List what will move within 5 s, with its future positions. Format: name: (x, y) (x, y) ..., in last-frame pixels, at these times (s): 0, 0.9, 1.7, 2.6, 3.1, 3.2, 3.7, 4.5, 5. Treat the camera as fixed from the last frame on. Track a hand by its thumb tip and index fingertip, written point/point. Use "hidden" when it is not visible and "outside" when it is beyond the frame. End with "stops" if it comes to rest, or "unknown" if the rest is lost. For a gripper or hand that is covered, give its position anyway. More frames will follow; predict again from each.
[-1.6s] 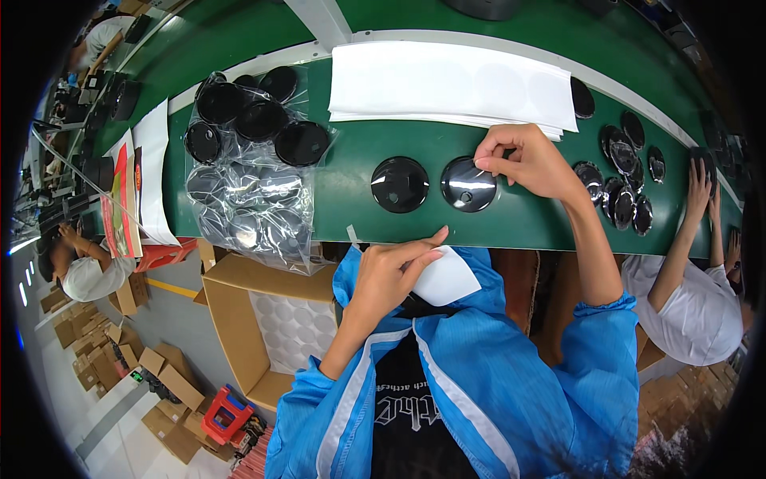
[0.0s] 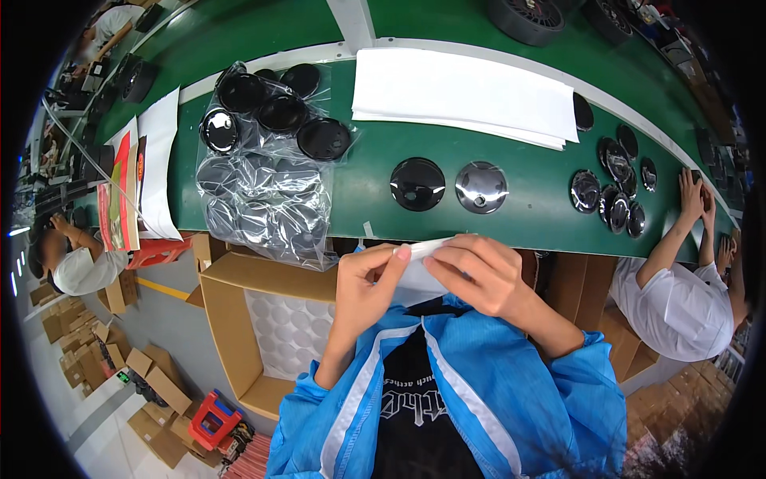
glossy black round cap: (220, 131) (220, 131) (220, 131) (220, 131) (236, 130) (238, 130) (228, 130) (398, 182) (398, 184)
white sticker backing sheet: (421, 266) (424, 271) (424, 270) (357, 299) (347, 282) (350, 279) (346, 280) (361, 294) (352, 281)
clear round film: (426, 250) (421, 183) (423, 183) hidden hidden hidden hidden hidden hidden
left hand: (405, 255)/(409, 254) (415, 261)/(402, 261) (416, 258)/(408, 254) (341, 260)/(340, 265) (333, 229)/(325, 245) (336, 227)/(326, 243) (326, 233)/(319, 250) (338, 267)/(338, 270) (344, 248)/(334, 254)
right hand: (448, 279)/(433, 262) (445, 175)/(443, 169) (481, 200)/(479, 159) (449, 172)/(434, 148) (245, 140)/(240, 121) (243, 139)/(242, 120) (217, 131)/(225, 117) (406, 202)/(407, 148) (373, 182)/(377, 125)

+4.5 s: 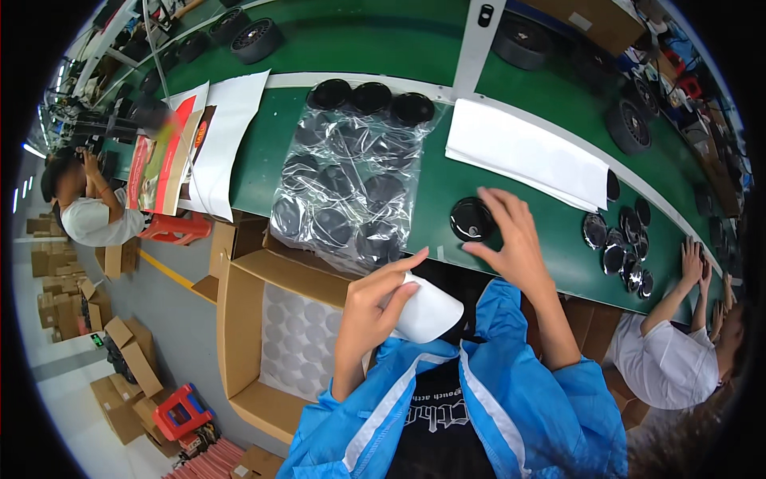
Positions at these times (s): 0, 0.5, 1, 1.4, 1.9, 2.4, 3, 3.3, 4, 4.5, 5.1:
glossy black round cap: (412, 110) (412, 110) (407, 105) (387, 48) (523, 224) (521, 231) (529, 230) stops
white sticker backing sheet: (426, 309) (415, 298) (403, 302) (408, 301) (419, 310) (437, 300) (485, 264) (456, 262) (471, 297) stops
clear round film: hidden hidden hidden hidden hidden hidden hidden hidden (482, 285) (521, 230) (517, 232)
left hand: (411, 282)/(407, 285) (415, 266)/(401, 270) (407, 261)/(395, 269) (407, 260)/(395, 271) (395, 284)/(383, 296) (419, 265)/(426, 268) (470, 265)/(471, 258) (468, 310)/(467, 291) (458, 275)/(461, 276) (470, 281)/(453, 281) (469, 284)/(448, 285)
right hand: (470, 238)/(483, 192) (449, 215)/(468, 167) (398, 109)/(408, 104) (377, 30)/(389, 32) (530, 216)/(533, 205) (511, 249)/(531, 213) (504, 273)/(531, 214) (482, 308)/(486, 284) (493, 303)/(496, 291) (538, 229)/(535, 229) (533, 228)/(532, 227)

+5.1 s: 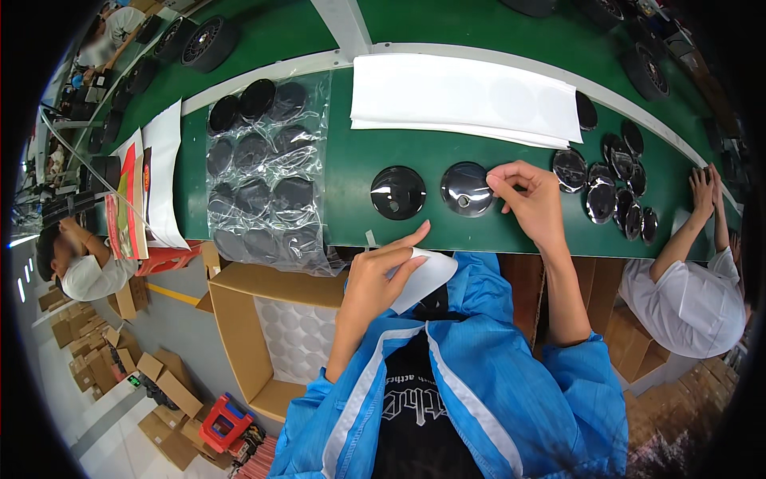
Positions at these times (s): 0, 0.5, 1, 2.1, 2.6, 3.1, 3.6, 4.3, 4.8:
glossy black round cap: (397, 193) (397, 193) (397, 193) (397, 193) (397, 193) (397, 193) (397, 193) (397, 193) (488, 172)
glossy black round cap: (467, 189) (467, 189) (467, 189) (467, 189) (467, 189) hidden hidden (462, 190) (490, 168)
white sticker backing sheet: (425, 277) (419, 279) (406, 276) (414, 284) (394, 269) (412, 290) (412, 290) (412, 292) (400, 297)
clear round film: (467, 188) (466, 188) (466, 188) (466, 188) (466, 188) hidden hidden (466, 189) (492, 167)
clear round film: hidden hidden hidden (410, 264) (390, 298) (402, 192) (404, 192) (402, 191) (491, 171)
left hand: (421, 258)/(399, 264) (399, 242)/(408, 247) (391, 284)/(393, 275) (397, 254)/(396, 273) (370, 238)/(375, 255) (406, 266)/(392, 272) (406, 267)/(391, 273) (400, 265)/(393, 269) (381, 268)/(388, 268)
right hand: (488, 180)/(488, 178) (446, 302)/(456, 240) (428, 296)/(415, 270) (426, 272)/(421, 261) (433, 297)/(420, 287) (426, 177)/(425, 173) (425, 176)/(425, 171) (462, 205)/(462, 153) (485, 186)/(495, 134)

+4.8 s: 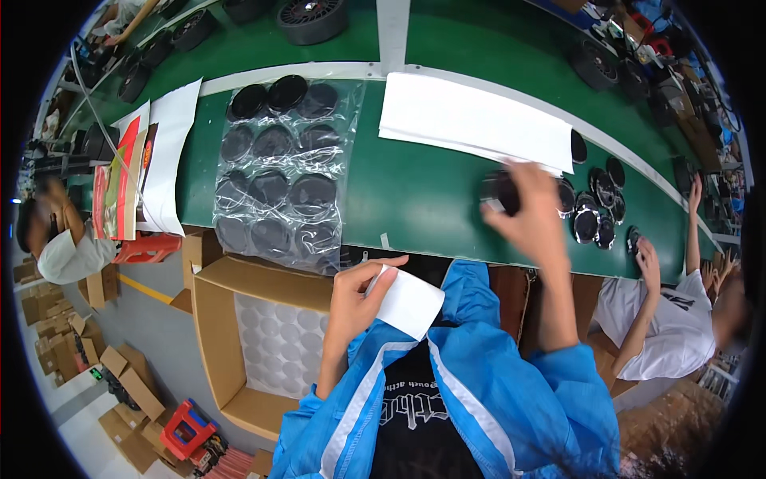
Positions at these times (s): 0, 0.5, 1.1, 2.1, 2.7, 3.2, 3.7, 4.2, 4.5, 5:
glossy black round cap: (286, 93) (286, 93) (286, 93) (291, 34) (424, 194) (419, 200) stops
glossy black round cap: (248, 102) (248, 102) (248, 102) (248, 102) (248, 102) (248, 102) (265, 64) (487, 192) (479, 209) (479, 209)
white sticker backing sheet: (408, 302) (380, 307) hidden hidden hidden hidden hidden hidden hidden hidden
left hand: (393, 272)/(398, 273) (365, 287)/(366, 286) (265, 233)/(261, 227) (357, 200)/(340, 169) (326, 159)/(303, 138) (341, 157)/(316, 134) (346, 160)/(320, 134) (349, 129)/(323, 104) (330, 120)/(303, 99) (468, 235)/(478, 192)
right hand: (495, 207)/(509, 161) (511, 177)/(519, 152) (451, 215)/(446, 193) (291, 12)/(294, 11) (426, 213)/(424, 176) (326, 143)/(314, 98) (263, 79)/(265, 78) (476, 160)/(470, 166) (479, 169)/(477, 154) (466, 138)/(468, 132)

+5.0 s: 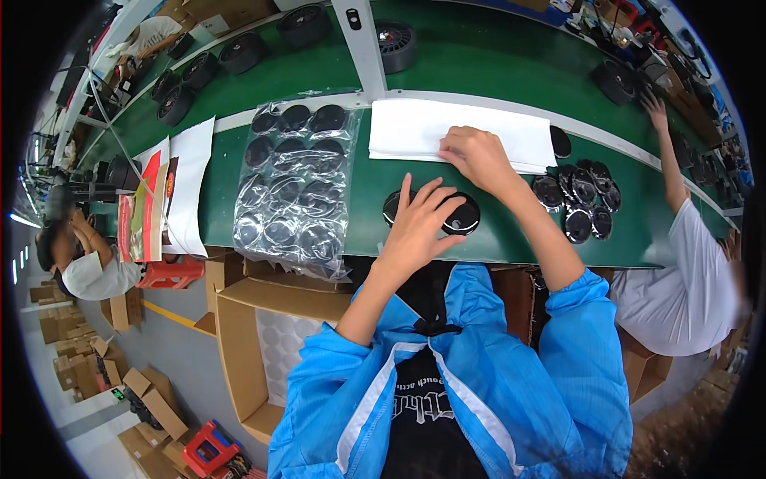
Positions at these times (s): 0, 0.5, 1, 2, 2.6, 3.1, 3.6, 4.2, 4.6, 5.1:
white sticker backing sheet: (462, 132) (434, 225) (414, 247) (426, 279) (434, 287) (436, 287) (451, 256) (405, 284) (408, 264) (422, 291)
clear round film: hidden hidden hidden (465, 232) (461, 215) (462, 216) (459, 207) (459, 207) (459, 207) hidden
clear round film: hidden hidden hidden hidden hidden hidden hidden hidden (401, 287) (412, 213)
left hand: (460, 240)/(464, 198) (410, 241)/(415, 231) (415, 236)/(417, 232) (403, 248)/(403, 253) (423, 265)/(423, 261) (423, 264)/(424, 259) (434, 256)/(433, 259) (413, 286)/(416, 276) (381, 257)/(388, 260) (415, 284)/(412, 280)
right hand: (448, 150)/(449, 145) (424, 311)/(417, 305) (447, 206)/(442, 187) (484, 246)/(484, 241) (478, 203)/(479, 204) (476, 204)/(478, 203) (472, 252)/(469, 220) (434, 293)/(422, 275) (437, 294)/(425, 283) (430, 202)/(428, 197)

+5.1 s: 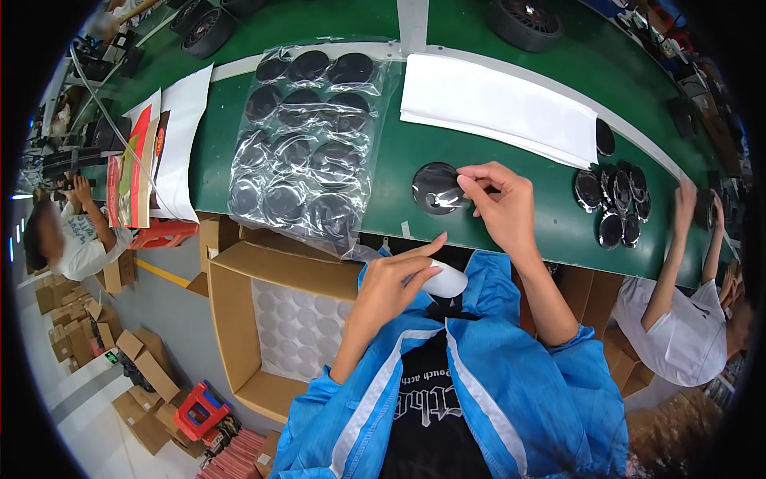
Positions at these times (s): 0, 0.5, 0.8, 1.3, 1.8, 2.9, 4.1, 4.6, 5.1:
glossy black round cap: (438, 188) (438, 188) (438, 188) (438, 188) (569, 193) hidden hidden hidden hidden
glossy black round cap: hidden hidden hidden (483, 187) (571, 186) hidden hidden hidden hidden
clear plastic pack of black caps: (304, 144) (304, 144) (304, 144) (304, 144) (304, 144) (300, 148) (218, 176) (305, 154) (319, 157)
clear round film: hidden hidden hidden (483, 187) (571, 186) hidden hidden hidden hidden
clear round film: (438, 189) (439, 189) (435, 188) (435, 188) (569, 193) hidden hidden hidden hidden
left hand: (434, 269)/(430, 263) (436, 267)/(431, 263) (436, 267)/(431, 262) (433, 266)/(429, 261) (433, 266)/(428, 262) (370, 101)/(349, 82) (201, 256)/(180, 249) (365, 258)/(362, 245) (336, 244)/(349, 239)
right hand: (460, 180)/(458, 174) (459, 179)/(457, 172) (464, 190)/(465, 170) (474, 212)/(474, 150) (554, 203)/(569, 161) (558, 102)/(565, 101) (261, 23)/(240, 16) (384, 62)/(372, 59) (377, 129)/(367, 117)

